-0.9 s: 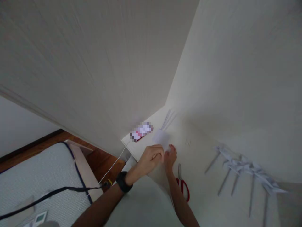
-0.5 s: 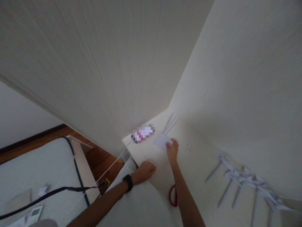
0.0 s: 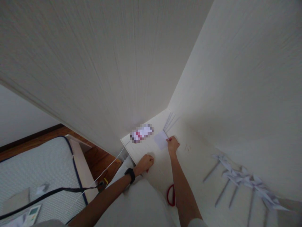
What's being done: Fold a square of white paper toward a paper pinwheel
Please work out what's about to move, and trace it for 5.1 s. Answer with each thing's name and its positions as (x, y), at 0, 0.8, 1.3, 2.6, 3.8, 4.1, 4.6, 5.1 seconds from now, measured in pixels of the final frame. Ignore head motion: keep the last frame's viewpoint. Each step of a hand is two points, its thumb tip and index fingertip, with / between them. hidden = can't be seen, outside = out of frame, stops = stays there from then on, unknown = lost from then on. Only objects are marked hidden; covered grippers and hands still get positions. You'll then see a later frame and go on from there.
white paper square: (162, 139) (181, 140) (162, 158) (144, 175) (144, 198) (145, 185) (140, 188) (137, 195)
left hand: (156, 164)/(154, 163) (156, 161)/(155, 163) (158, 158)/(156, 159) (150, 154)/(148, 155) (151, 167)/(151, 166) (150, 163)/(150, 156) (149, 164)/(151, 148) (150, 160)/(145, 163)
right hand: (168, 138)/(170, 139) (181, 140)/(178, 144) (164, 157)/(160, 158) (166, 158)/(158, 146) (169, 166)/(157, 157) (171, 166)/(159, 155) (171, 165)/(158, 156) (166, 165)/(159, 151)

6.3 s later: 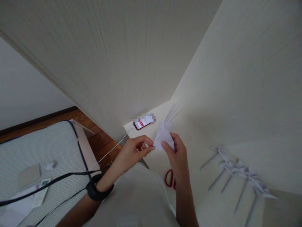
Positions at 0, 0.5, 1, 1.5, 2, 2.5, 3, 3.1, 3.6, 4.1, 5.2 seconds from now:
white paper square: (163, 137) (162, 138) (162, 139) (161, 139) (163, 138) (163, 138) (161, 139) (159, 140) (156, 142) (158, 144) (160, 146)
left hand: (155, 148)/(153, 147) (154, 148)/(152, 149) (155, 149)/(152, 149) (156, 148)/(150, 150) (155, 148)/(152, 149) (156, 148)/(153, 148) (153, 145)/(151, 149) (152, 144)/(150, 148) (146, 142)/(145, 146) (147, 144)/(145, 148) (147, 148)/(147, 152)
right hand: (162, 141)/(165, 136) (161, 143)/(164, 136) (161, 143)/(164, 137) (160, 143)/(163, 136) (162, 142)/(164, 136) (162, 143)/(165, 137) (163, 142)/(165, 136) (165, 141)/(165, 136) (165, 143)/(160, 147) (164, 149)/(160, 150) (158, 147)/(160, 146)

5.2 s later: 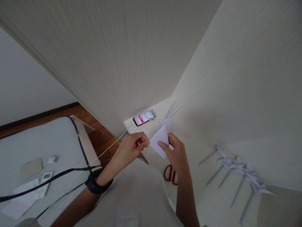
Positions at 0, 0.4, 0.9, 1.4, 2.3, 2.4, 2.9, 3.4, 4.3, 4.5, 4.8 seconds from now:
white paper square: (159, 141) (158, 141) (158, 141) (158, 141) (160, 143) (160, 143) (162, 144) (164, 146) (163, 152) stops
left hand: (147, 143)/(147, 146) (147, 142)/(146, 146) (146, 141)/(144, 145) (147, 141)/(145, 145) (148, 143)/(146, 147) (148, 143)/(147, 147) (150, 145)/(148, 148) (153, 146)/(151, 150) (152, 148)/(150, 152) stops
right hand: (158, 141)/(160, 141) (160, 141)/(160, 143) (164, 140)/(163, 143) (165, 139)/(165, 144) (164, 138)/(167, 144) (165, 137)/(167, 144) (168, 137)/(167, 139) (169, 137)/(167, 137) (170, 136)/(165, 139) stops

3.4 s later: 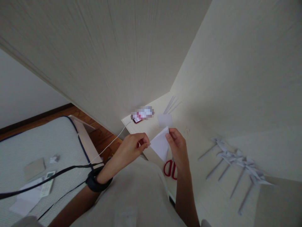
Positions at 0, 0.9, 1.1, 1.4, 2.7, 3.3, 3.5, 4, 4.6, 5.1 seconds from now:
white paper square: (160, 143) (160, 149) (160, 149) (161, 150) (161, 149) (159, 145) (158, 143) (159, 141) (157, 131) (160, 132)
left hand: (149, 143)/(148, 147) (149, 145)/(147, 149) (149, 145)/(147, 149) (149, 146)/(147, 150) (149, 146)/(147, 150) (147, 144)/(146, 148) (146, 143)/(145, 146) (147, 142)/(145, 146) (147, 139)/(145, 142) (151, 140)/(149, 142)

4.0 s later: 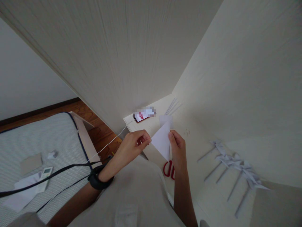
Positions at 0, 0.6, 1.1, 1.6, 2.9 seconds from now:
white paper square: (162, 140) (160, 130) (164, 131) (174, 142) (188, 129)
left hand: (150, 140)/(149, 144) (151, 136)/(148, 140) (155, 138)/(152, 140) (179, 146)/(176, 147) (189, 137)/(186, 137)
right hand: (169, 133)/(165, 137) (168, 133)/(164, 137) (172, 135)/(168, 138) (184, 143)/(179, 144) (209, 142)/(200, 134)

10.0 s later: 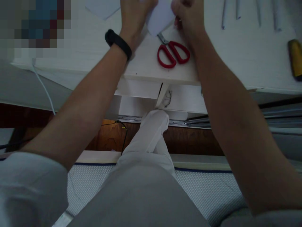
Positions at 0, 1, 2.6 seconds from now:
white paper square: (160, 16) (154, 45) (152, 39)
left hand: (156, 7)/outside (162, 33)/(154, 32) (155, 36)/(152, 24)
right hand: (171, 5)/(174, 10) (172, 17)/(173, 33) (159, 34)/(169, 38)

